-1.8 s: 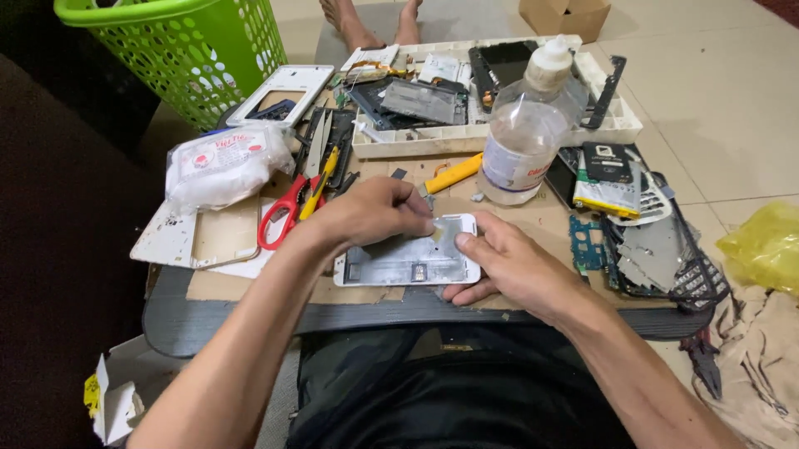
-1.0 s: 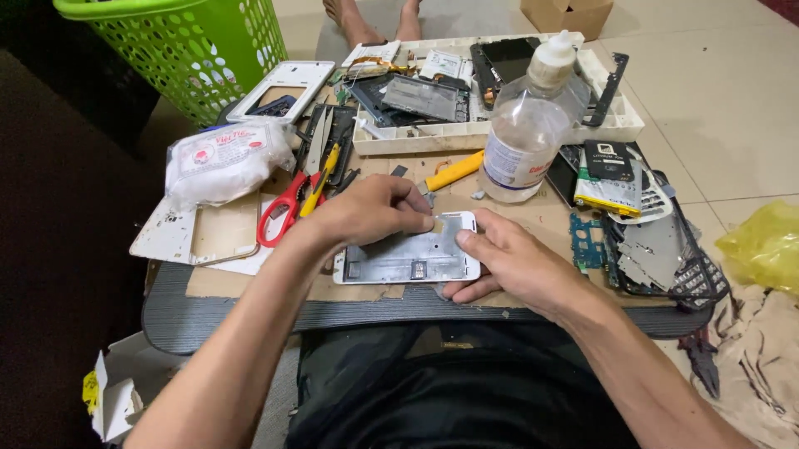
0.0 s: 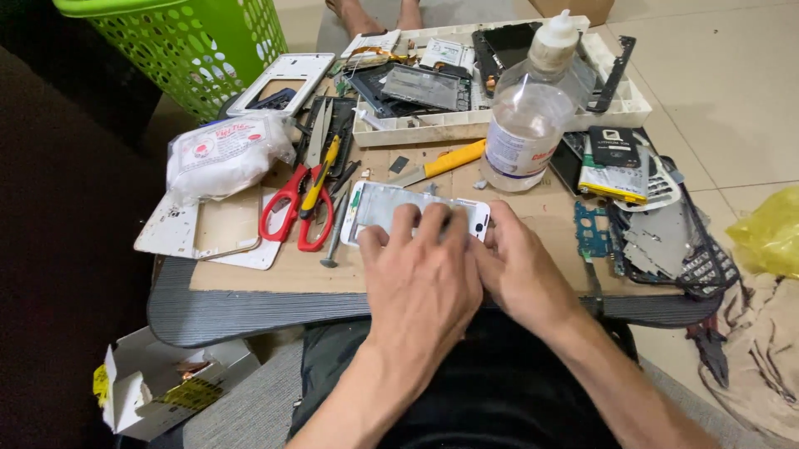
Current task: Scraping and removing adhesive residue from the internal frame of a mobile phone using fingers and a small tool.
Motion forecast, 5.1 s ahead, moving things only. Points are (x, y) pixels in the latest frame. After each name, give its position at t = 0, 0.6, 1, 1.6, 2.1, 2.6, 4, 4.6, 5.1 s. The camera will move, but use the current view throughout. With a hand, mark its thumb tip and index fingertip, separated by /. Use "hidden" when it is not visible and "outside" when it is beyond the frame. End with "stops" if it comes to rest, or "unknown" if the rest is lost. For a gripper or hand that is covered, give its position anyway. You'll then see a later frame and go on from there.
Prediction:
white phone frame with metal plate: (416, 218) (417, 209) (433, 212) (427, 206) (431, 208) stops
left hand: (457, 245)/(465, 211) (453, 250)/(467, 208) (430, 239)/(436, 193) (463, 238)/(468, 198) (454, 241)/(458, 192) (422, 238)/(430, 190) (436, 226)/(429, 183) (423, 222)/(421, 182) (427, 220)/(433, 196)
right hand: (468, 240)/(467, 222) (463, 238)/(473, 225) (468, 237)/(475, 230) (471, 231)/(478, 227) (467, 229)/(481, 226) (472, 227)/(475, 218) (468, 227)/(473, 212) (469, 222)/(473, 210) (470, 220)/(473, 213)

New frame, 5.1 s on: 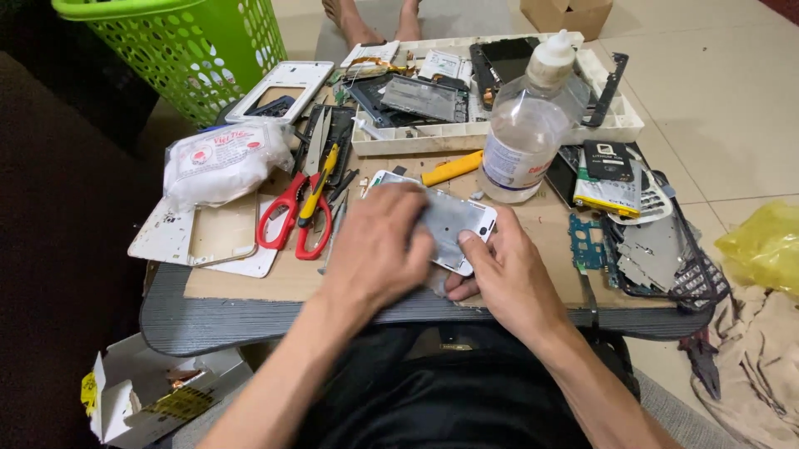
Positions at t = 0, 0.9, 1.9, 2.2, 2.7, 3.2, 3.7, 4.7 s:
left hand: (421, 229)/(428, 205) (456, 243)/(442, 221) (460, 245)/(446, 227) (452, 249)/(441, 225) (452, 248)/(441, 226) (432, 237)/(422, 214) (416, 233)/(408, 214) (456, 252)/(450, 209)

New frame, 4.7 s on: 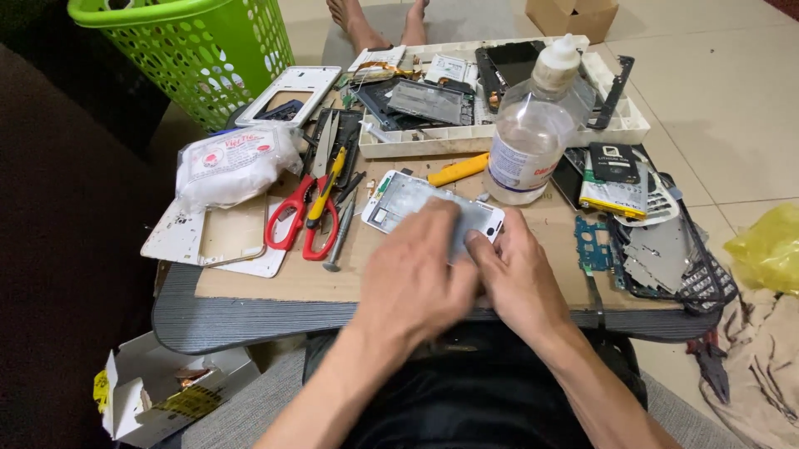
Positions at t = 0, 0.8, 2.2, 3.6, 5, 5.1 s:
left hand: (464, 254)/(457, 211) (466, 257)/(453, 211) (453, 236)/(418, 202) (440, 238)/(402, 196) (432, 242)/(409, 208) (436, 221)/(397, 176)

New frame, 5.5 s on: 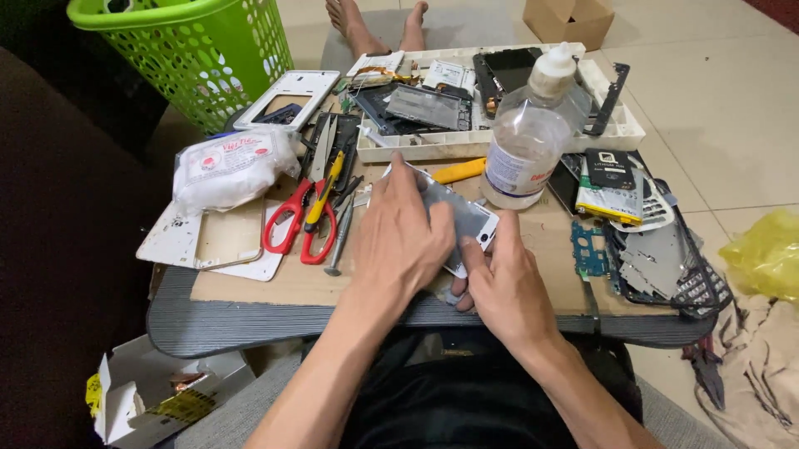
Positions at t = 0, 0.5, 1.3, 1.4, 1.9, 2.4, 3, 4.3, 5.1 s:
left hand: (440, 210)/(400, 162) (428, 235)/(410, 219) (431, 239)/(413, 220) (443, 224)/(425, 204) (434, 232)/(416, 213) (441, 228)/(418, 211) (448, 250)/(426, 196) (431, 238)/(412, 196) (441, 232)/(402, 203)

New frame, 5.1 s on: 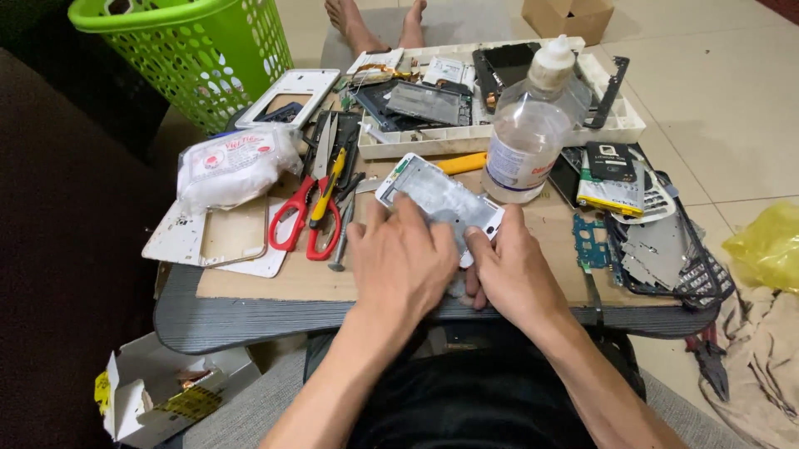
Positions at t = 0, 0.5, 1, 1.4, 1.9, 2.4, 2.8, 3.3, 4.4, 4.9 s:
left hand: (439, 228)/(401, 201) (448, 245)/(407, 209) (471, 251)/(420, 222) (437, 227)/(412, 215) (460, 235)/(410, 212) (467, 240)/(418, 222) (459, 240)/(421, 211) (475, 245)/(427, 227) (449, 242)/(421, 233) (436, 230)/(392, 206)

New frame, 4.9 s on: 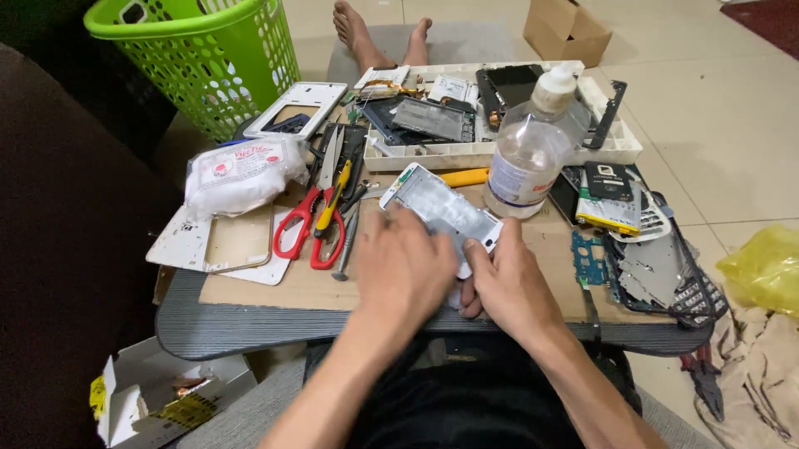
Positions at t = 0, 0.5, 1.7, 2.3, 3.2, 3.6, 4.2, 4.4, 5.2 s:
white phone frame with metal plate: (441, 218) (441, 217) (444, 217) (447, 226) (440, 229) (442, 230) (432, 228) (424, 224) (418, 227)
left hand: (439, 239)/(397, 214) (428, 235)/(398, 219) (402, 248)/(400, 230) (419, 227)/(422, 214) (432, 244)/(426, 234) (434, 237)/(426, 234) (440, 240)/(440, 234) stops
right hand: (472, 242)/(482, 254) (471, 242)/(480, 254) (474, 242)/(482, 246) (488, 230)/(479, 237) (481, 231)/(476, 242) (480, 230)/(477, 244) (480, 226)/(473, 229) (478, 220)/(471, 194) (472, 219)/(462, 205)

